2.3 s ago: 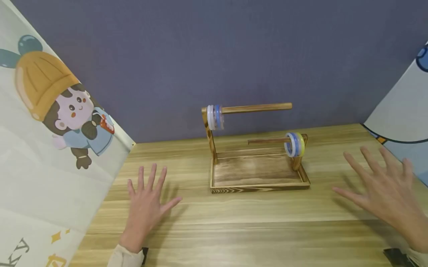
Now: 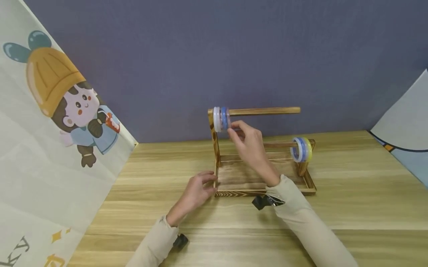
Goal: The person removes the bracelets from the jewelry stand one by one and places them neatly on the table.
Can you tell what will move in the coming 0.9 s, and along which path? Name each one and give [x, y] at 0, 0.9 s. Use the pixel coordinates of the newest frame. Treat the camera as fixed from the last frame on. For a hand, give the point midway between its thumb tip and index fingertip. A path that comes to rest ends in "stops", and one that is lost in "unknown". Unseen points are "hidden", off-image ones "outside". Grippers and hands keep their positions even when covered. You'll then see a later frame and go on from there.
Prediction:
translucent pink bracelet: [228, 119] [237, 114]
right hand: [230, 128] [239, 124]

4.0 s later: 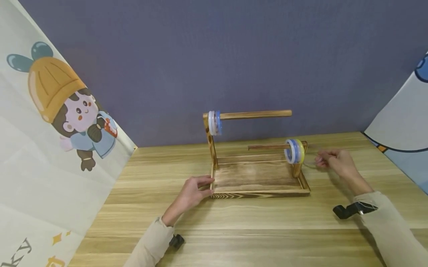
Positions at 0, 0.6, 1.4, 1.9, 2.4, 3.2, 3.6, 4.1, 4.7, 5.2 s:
right hand: [324, 153] [326, 160] [322, 165] [322, 165] [323, 159] [292, 122] [246, 131] [223, 128] [223, 129] [226, 125]

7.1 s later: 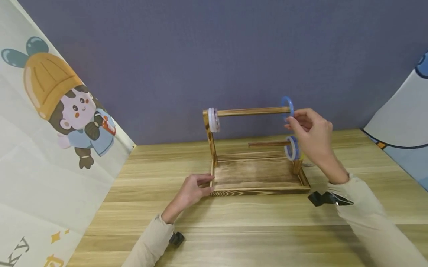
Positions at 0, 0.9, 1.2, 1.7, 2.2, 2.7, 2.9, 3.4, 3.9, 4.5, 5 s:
blue bracelet: [287, 108] [329, 131] [330, 140] [332, 153] [330, 156] [328, 157] [327, 157] [326, 157] [325, 157] [324, 157] [323, 163]
right hand: [293, 117] [343, 128] [346, 138] [347, 151] [344, 156] [342, 159] [342, 159] [341, 159] [340, 159] [341, 158] [337, 147]

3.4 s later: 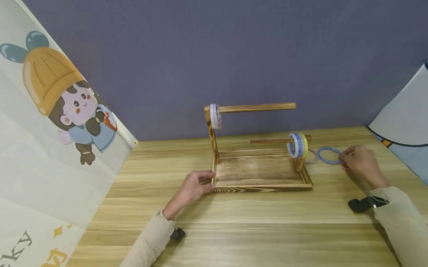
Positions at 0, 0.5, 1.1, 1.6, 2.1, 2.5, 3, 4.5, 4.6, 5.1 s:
blue bracelet: [330, 155] [328, 155] [328, 155] [331, 165] stops
clear bracelet with dark mottling: [219, 116] [219, 116] [219, 116] [219, 116] [219, 116] [219, 116] [219, 116] [232, 114] [235, 113] [252, 109]
right hand: [345, 157] [344, 157] [344, 156] [341, 144] [308, 114] [255, 119] [223, 123] [232, 123] [235, 122] [254, 120]

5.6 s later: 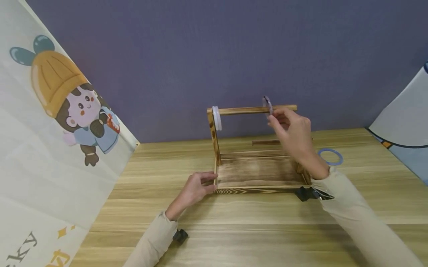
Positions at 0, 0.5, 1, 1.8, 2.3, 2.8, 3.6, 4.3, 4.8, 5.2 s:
clear bracelet with dark mottling: [267, 108] [295, 108] [328, 108] [355, 139] [359, 154] [356, 157] stops
right hand: [273, 115] [303, 114] [339, 114] [374, 135] [378, 150] [376, 158] [374, 158] [374, 158] [367, 142] [346, 125]

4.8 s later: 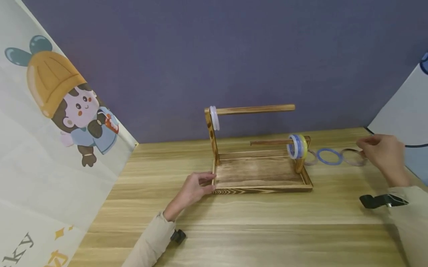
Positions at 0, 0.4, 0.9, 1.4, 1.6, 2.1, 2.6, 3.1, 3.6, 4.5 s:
pale lavender bracelet: [215, 118] [215, 118] [215, 118] [215, 118] [215, 118] [216, 118] [223, 112] [244, 108] [277, 104] [325, 122]
right hand: [366, 142] [345, 125] [296, 117] [238, 126] [223, 125] [217, 126] [224, 122] [246, 117] [280, 111] [338, 125]

